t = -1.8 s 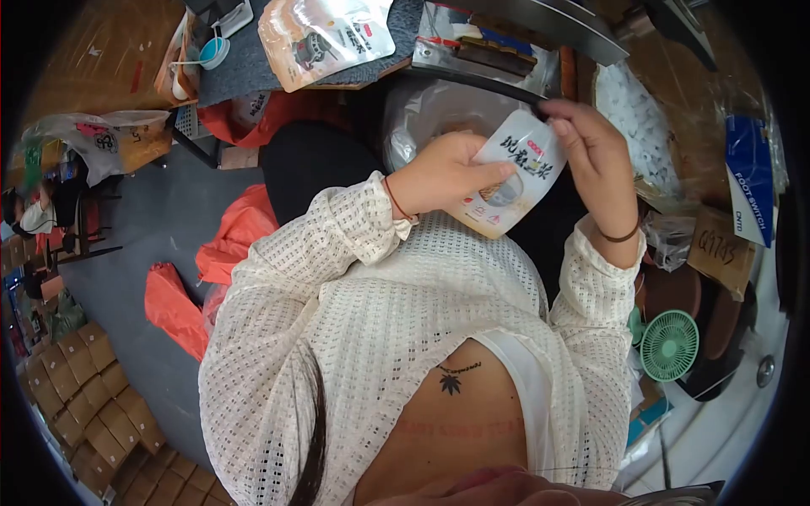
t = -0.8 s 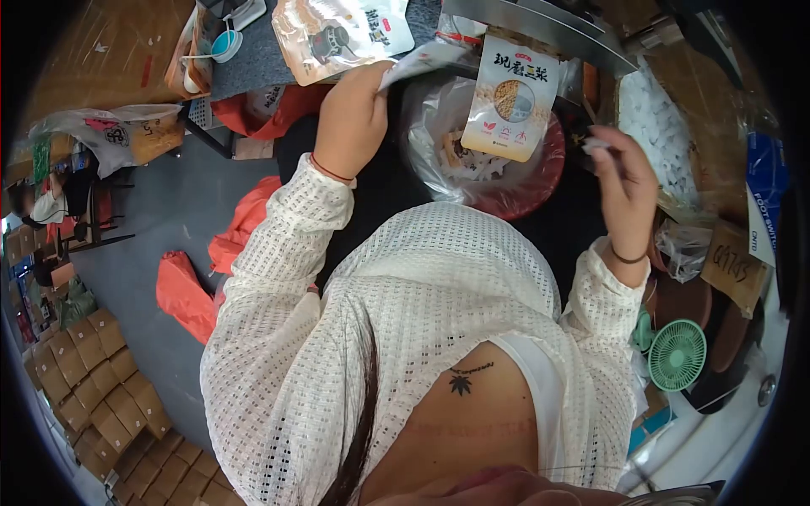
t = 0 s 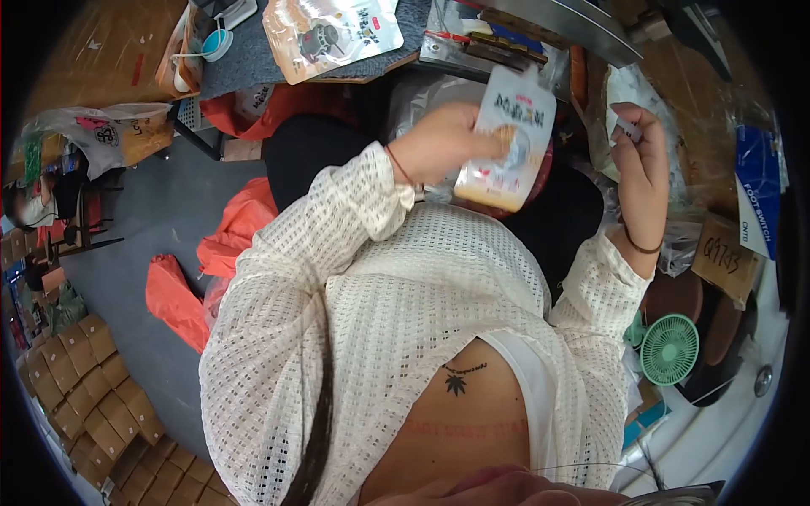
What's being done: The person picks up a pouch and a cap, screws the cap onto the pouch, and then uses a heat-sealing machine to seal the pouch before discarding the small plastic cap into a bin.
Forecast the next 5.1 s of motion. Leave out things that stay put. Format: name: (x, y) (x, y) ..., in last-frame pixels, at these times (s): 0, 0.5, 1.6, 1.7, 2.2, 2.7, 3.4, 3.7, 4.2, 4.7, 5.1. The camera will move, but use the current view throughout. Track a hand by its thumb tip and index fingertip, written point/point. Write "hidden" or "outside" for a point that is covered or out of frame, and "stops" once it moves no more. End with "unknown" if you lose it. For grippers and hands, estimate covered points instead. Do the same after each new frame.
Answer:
printed soy milk pouch: (506, 142) (500, 96) hidden hidden hidden hidden hidden hidden hidden hidden hidden
printed soy milk pouch: (339, 33) (343, 28) (533, 182) (533, 189) (502, 99) (501, 97) hidden hidden hidden hidden hidden
printed soy milk pouch: hidden hidden (345, 35) (345, 35) (345, 35) (402, 61) (532, 176) (502, 94) (514, 77) stops
printed soy milk pouch: hidden hidden hidden hidden hidden hidden (341, 34) (341, 34) (368, 67) (511, 134) (525, 173)
white plastic spout cap: (626, 129) (597, 139) (580, 135) hidden hidden hidden hidden hidden hidden hidden hidden
white plastic spout cap: hidden hidden hidden hidden hidden hidden hidden hidden (663, 152) (548, 110) (573, 136)
left hand: (509, 153)/(518, 143) (386, 63)/(359, 20) (539, 181)/(540, 183) (541, 188)/(543, 191) (514, 96)/(517, 90) (391, 84)/(394, 66) (538, 181)/(544, 178) (514, 92)/(521, 89) (378, 81)/(383, 52) (501, 146)/(497, 143) (529, 173)/(535, 168)
right hand: (623, 131)/(617, 108) (593, 142)/(589, 128) (583, 127)/(577, 123) (582, 132)/(573, 122) (627, 126)/(636, 112) (657, 128)/(663, 111) (592, 125)/(585, 104) (620, 135)/(627, 120) (656, 147)/(662, 133) (558, 111)/(556, 103) (570, 133)/(573, 128)

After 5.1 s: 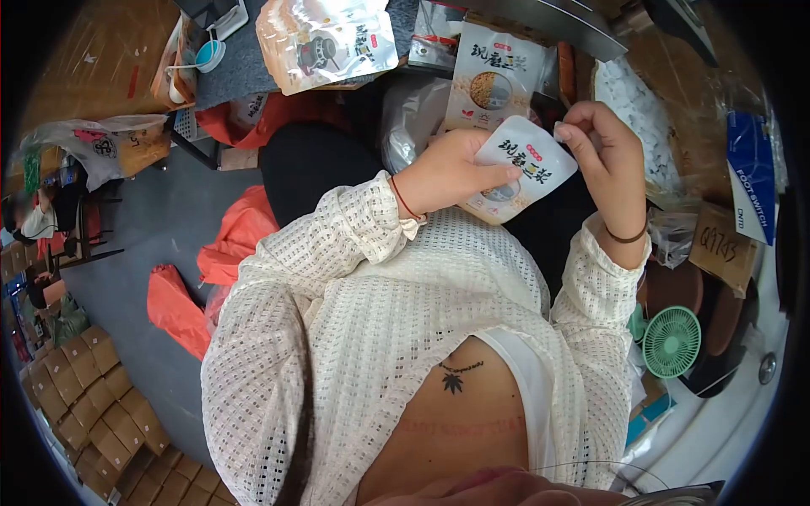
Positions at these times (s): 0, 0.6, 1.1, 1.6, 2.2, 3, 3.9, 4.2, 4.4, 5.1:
printed soy milk pouch: (514, 171) (518, 183) (493, 97) (490, 99) hidden hidden hidden hidden hidden hidden
printed soy milk pouch: (337, 51) (337, 51) (337, 51) (360, 82) (508, 179) (492, 99) (488, 92) hidden hidden hidden
printed soy milk pouch: hidden hidden hidden hidden (334, 50) (334, 50) (374, 51) (482, 125) (519, 148) (487, 99)
white plastic spout cap: hidden hidden (601, 147) (591, 145) (557, 134) hidden hidden hidden hidden hidden
left hand: (519, 171)/(525, 166) (528, 185)/(528, 177) (498, 89)/(505, 84) (369, 86)/(368, 65) (509, 176)/(508, 176) (499, 91)/(506, 89) (347, 82)/(359, 62) (464, 143)/(466, 132) (503, 168)/(503, 162) (488, 83)/(488, 73)
right hand: (558, 129)/(560, 124) (563, 129)/(562, 125) (585, 142)/(593, 125) (579, 145)/(581, 116) (562, 134)/(555, 123) (566, 158)/(566, 150) (640, 105)/(642, 95) (581, 130)/(582, 115) (566, 119)/(564, 111) (602, 112)/(602, 95)

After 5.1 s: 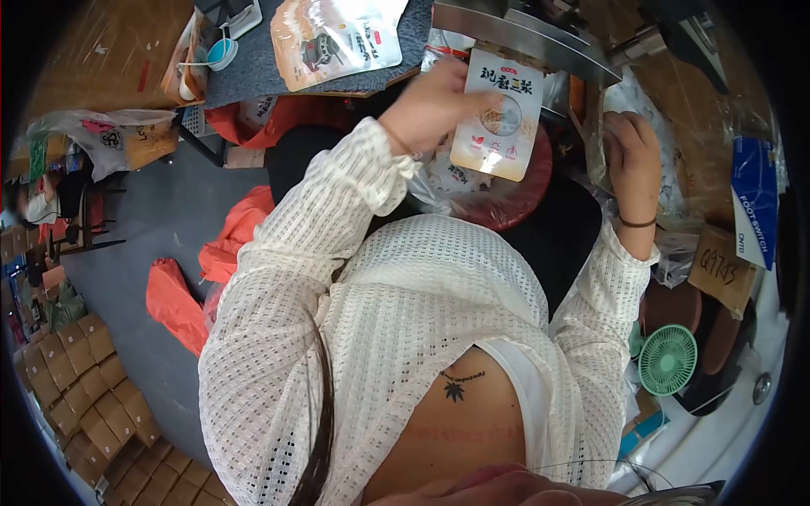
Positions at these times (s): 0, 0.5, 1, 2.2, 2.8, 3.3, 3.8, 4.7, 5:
printed soy milk pouch: (342, 48) (415, 82) (521, 179) (495, 112) hidden hidden hidden hidden hidden
printed soy milk pouch: hidden hidden (354, 51) (439, 110) (514, 185) (502, 106) (502, 106) hidden hidden
printed soy milk pouch: hidden hidden hidden hidden (341, 49) (341, 49) (469, 123) (516, 173) (501, 112)
white plastic spout cap: hidden hidden hidden (518, 162) (546, 123) hidden hidden hidden hidden
white plastic spout cap: hidden hidden hidden hidden (616, 155) (593, 162) (535, 156) (551, 117) hidden
left hand: (499, 99)/(500, 88) (396, 104)/(400, 95) (519, 178)/(517, 176) (423, 121)/(424, 114) (516, 187)/(522, 187) (423, 49)/(370, 18) (446, 146)/(451, 131) (515, 184)/(524, 180) (499, 104)/(508, 96)
right hand: (610, 132)/(611, 115) (653, 122)/(658, 116) (569, 145)/(571, 133) (529, 157)/(524, 151) (614, 155)/(611, 133) (588, 162)/(596, 147) (530, 164)/(531, 146) (626, 136)/(634, 114) (610, 132)/(620, 113)

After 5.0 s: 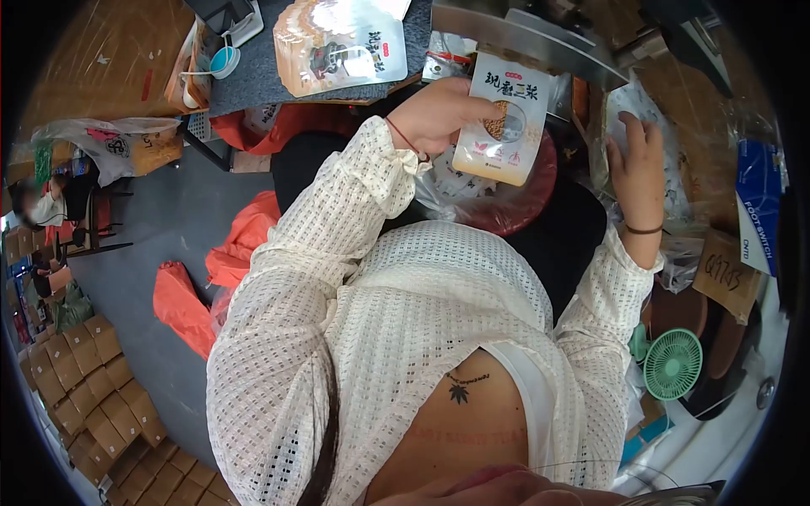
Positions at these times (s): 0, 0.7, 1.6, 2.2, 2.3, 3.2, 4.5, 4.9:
printed soy milk pouch: (347, 57) (479, 131) (533, 219) (501, 122) (501, 122) hidden hidden hidden
printed soy milk pouch: hidden (344, 57) (344, 57) (344, 57) (349, 52) (516, 199) (508, 113) hidden
printed soy milk pouch: hidden hidden hidden hidden hidden hidden (500, 159) (511, 180)
white plastic spout cap: hidden (611, 152) (581, 170) hidden hidden hidden hidden hidden
white plastic spout cap: hidden hidden (612, 173) (594, 165) (607, 159) (560, 139) hidden hidden
white plastic spout cap: hidden hidden hidden hidden hidden hidden (551, 137) (541, 116)
left hand: (500, 111)/(510, 102) (462, 149)/(461, 139) (532, 222)/(536, 223) (446, 62)/(408, 34) (376, 61)/(352, 24) (520, 202)/(524, 203) (494, 176)/(491, 168) (520, 186)/(526, 181)
right hand: (614, 137)/(624, 117) (589, 144)/(589, 134) (584, 163)/(585, 143) (597, 167)/(592, 152) (612, 164)/(602, 153) (585, 147)/(584, 133) (568, 137)/(558, 128) (618, 144)/(614, 121)

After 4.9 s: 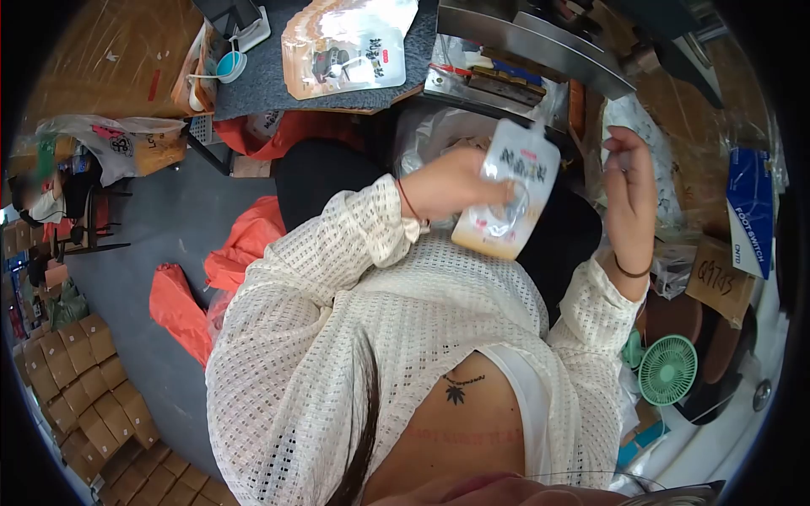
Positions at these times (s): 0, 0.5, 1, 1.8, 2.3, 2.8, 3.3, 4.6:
printed soy milk pouch: (509, 190) (494, 121) (494, 121) hidden hidden hidden hidden hidden
printed soy milk pouch: (347, 62) (343, 53) (491, 159) (497, 132) (502, 128) hidden hidden hidden
printed soy milk pouch: hidden hidden (364, 85) (364, 85) (465, 147) (510, 199) (503, 130) hidden
white plastic spout cap: (620, 159) (591, 170) (540, 143) hidden hidden hidden hidden hidden
white plastic spout cap: hidden hidden hidden hidden (527, 162) (551, 138) hidden hidden
left hand: (516, 195)/(522, 191) (397, 65)/(358, 24) (483, 176)/(475, 167) (486, 115)/(457, 74) (458, 159)/(452, 151) (516, 209)/(522, 205) (400, 80)/(367, 41) (168, 138)/(142, 70)
right hand: (611, 155)/(608, 133) (586, 169)/(585, 155) (545, 151)/(545, 138) (582, 172)/(587, 148) (541, 161)/(537, 147) (586, 150)/(586, 123) (616, 177)/(618, 170) (621, 133)/(627, 126)

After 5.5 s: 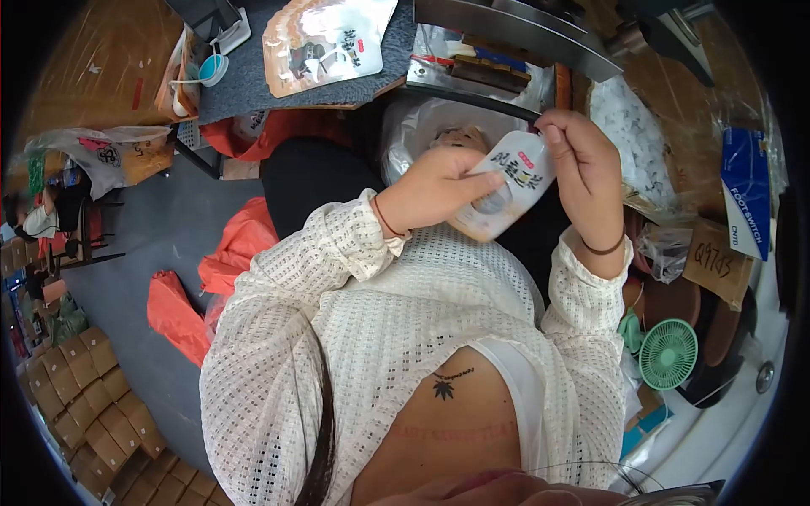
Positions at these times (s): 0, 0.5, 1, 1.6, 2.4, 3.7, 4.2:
printed soy milk pouch: (504, 187) (484, 120) (483, 119) hidden hidden hidden hidden
printed soy milk pouch: (327, 59) (327, 59) (411, 92) (508, 189) (481, 119) hidden hidden
printed soy milk pouch: hidden hidden (330, 65) (330, 65) (330, 65) (504, 169) (495, 168)
white plastic spout cap: hidden (557, 147) (532, 138) (546, 135) hidden hidden hidden
white plastic spout cap: hidden hidden hidden hidden hidden (562, 144) (522, 102)
left hand: (501, 183)/(506, 184) (494, 119)/(501, 113) (394, 109)/(397, 99) (518, 183)/(520, 188) (428, 68)/(398, 43) (492, 189)/(488, 179) (504, 177)/(511, 174)
right hand: (549, 128)/(543, 120) (549, 153)/(546, 132) (543, 133)/(538, 127) (554, 132)/(547, 133) (610, 131)/(613, 120) (568, 145)/(559, 134) (621, 142)/(633, 116)

